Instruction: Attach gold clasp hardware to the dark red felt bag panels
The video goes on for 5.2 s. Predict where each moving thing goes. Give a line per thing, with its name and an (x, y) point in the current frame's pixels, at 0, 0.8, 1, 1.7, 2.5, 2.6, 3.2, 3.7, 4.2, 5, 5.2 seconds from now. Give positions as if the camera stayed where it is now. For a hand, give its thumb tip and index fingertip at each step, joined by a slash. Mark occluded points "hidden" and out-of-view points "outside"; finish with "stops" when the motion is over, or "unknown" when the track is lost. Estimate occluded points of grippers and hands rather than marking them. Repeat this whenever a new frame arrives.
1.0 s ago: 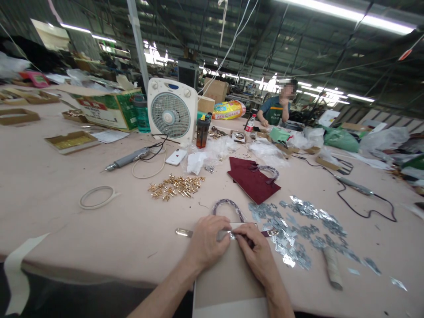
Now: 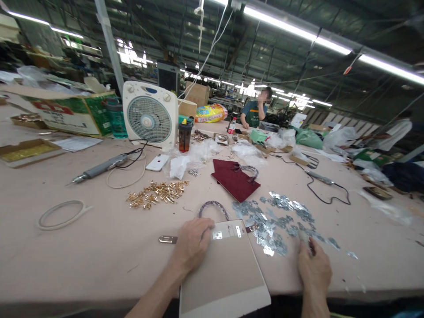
tape-wrapped cylindrical pressing tool: (306, 246) (260, 235) (259, 236) (254, 238) (243, 222) (242, 221) (249, 219) (241, 220) (255, 220) (246, 229) (248, 228)
left hand: (208, 230)/(216, 230) (220, 244)/(229, 236) (235, 254)/(243, 241) (238, 252)/(241, 237) (239, 253)/(237, 243) (240, 253)/(238, 239) (243, 251)/(236, 224) (243, 250)/(235, 224) (243, 251)/(235, 224) (240, 252)/(234, 225) (228, 251)/(227, 227)
right hand: (302, 244)/(309, 240) (274, 224)/(262, 223) (275, 227)/(265, 226) (272, 228)/(261, 234) (246, 203)/(241, 214) (247, 204)/(241, 214) (261, 202)/(253, 209) (243, 200)/(239, 211) (265, 207)/(258, 219) (256, 210)/(251, 221) (261, 209)/(255, 220)

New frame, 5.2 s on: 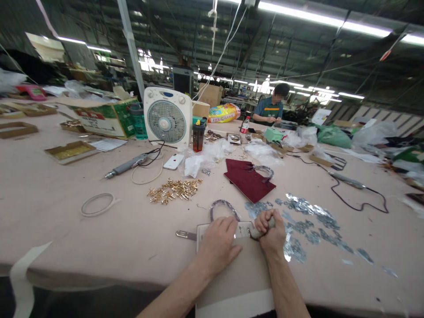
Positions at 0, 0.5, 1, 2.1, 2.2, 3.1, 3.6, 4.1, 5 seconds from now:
beige-backed bag panel with handle: (233, 269) (232, 269) (234, 264) (233, 259) (233, 261) (236, 273) (237, 270) (236, 266) (235, 260)
tape-wrapped cylindrical pressing tool: (262, 228) (261, 228) (247, 226) (246, 226) (248, 227) (247, 244) (245, 241) (243, 237) (236, 227)
left hand: (241, 249)/(240, 225) (230, 238)/(234, 233) (226, 235)/(231, 230) (226, 234)/(228, 223) (226, 234)/(229, 225) (230, 244)/(234, 237) (230, 242)/(233, 237) (228, 239)/(232, 233) (227, 236)/(231, 231)
right hand: (277, 210)/(270, 221) (271, 212)/(263, 220) (265, 210)/(253, 222) (263, 211)/(253, 222) (267, 212)/(257, 223) (264, 232)/(254, 243) (260, 230)/(249, 239) (261, 229)/(249, 238) (246, 214)/(238, 226)

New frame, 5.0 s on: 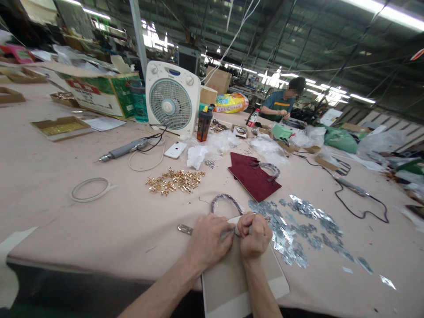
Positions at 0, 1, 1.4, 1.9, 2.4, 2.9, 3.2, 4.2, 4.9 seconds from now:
tape-wrapped cylindrical pressing tool: (245, 231) (240, 218) (239, 221) (243, 227) (244, 228) (246, 242) (242, 241) (237, 229) (238, 231)
left hand: (232, 236)/(236, 231) (233, 235)/(235, 231) (232, 235)/(235, 231) (233, 237)/(237, 232) (232, 238)/(237, 232) (235, 247)/(238, 234) stops
right hand: (258, 218)/(247, 229) (245, 194)/(240, 207) (243, 197)/(238, 212) (251, 206)/(245, 223) (260, 214)/(252, 229) (262, 233)/(251, 246) (248, 226)/(240, 241) (238, 205)/(234, 221) (244, 216)/(240, 235)

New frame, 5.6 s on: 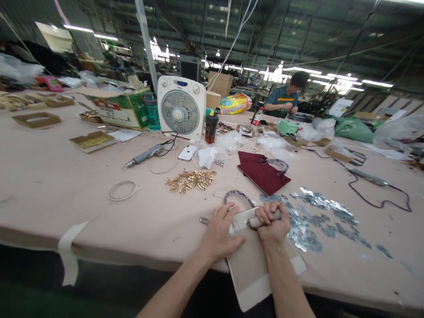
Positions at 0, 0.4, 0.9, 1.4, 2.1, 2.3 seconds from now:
tape-wrapped cylindrical pressing tool: (264, 219) (263, 223) (242, 239) (235, 234) (231, 220) (229, 219)
left hand: (242, 240)/(239, 209) (227, 233)/(231, 218) (225, 232)/(231, 217) (225, 229)/(233, 219) (234, 244)/(234, 224) (234, 243)/(232, 228)
right hand: (282, 202)/(274, 214) (280, 206)/(274, 217) (262, 228)/(250, 241) (244, 224)/(233, 233) (245, 198)/(237, 209) (235, 195)/(229, 207)

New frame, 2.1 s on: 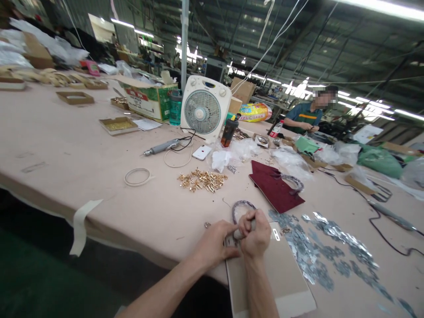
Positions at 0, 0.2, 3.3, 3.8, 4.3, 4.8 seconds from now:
tape-wrapped cylindrical pressing tool: (244, 231) (241, 228) hidden hidden hidden (375, 299)
strip of masking tape: (80, 221) (80, 221) (67, 233) (35, 250) (186, 244) (270, 276)
left hand: (241, 256)/(243, 235) (241, 255)/(241, 239) (61, 212)/(72, 226) (72, 216)/(76, 226) (186, 238)/(180, 256) (278, 283)/(268, 302)
right hand: (262, 211)/(252, 220) (252, 205)/(242, 216) unknown

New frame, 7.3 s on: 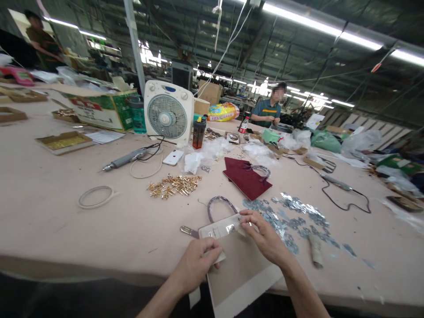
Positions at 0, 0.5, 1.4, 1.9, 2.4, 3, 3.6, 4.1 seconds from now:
strip of masking tape: (219, 257) (221, 256) (221, 252) (202, 289) (199, 295) (210, 259) (214, 257) (211, 269)
left hand: (222, 250)/(222, 259) (224, 248)/(222, 259) (220, 250)/(225, 244) (218, 259)/(219, 226) (217, 259)/(225, 251) (215, 252)/(213, 261) (216, 250)/(215, 258) (216, 260)/(214, 268)
right hand: (247, 223)/(245, 227) (251, 216)/(252, 222) (245, 220)/(243, 212) (236, 239)/(231, 231) (224, 256)/(221, 261) (222, 261)/(215, 259) (239, 277)/(230, 275) (244, 231)/(241, 230)

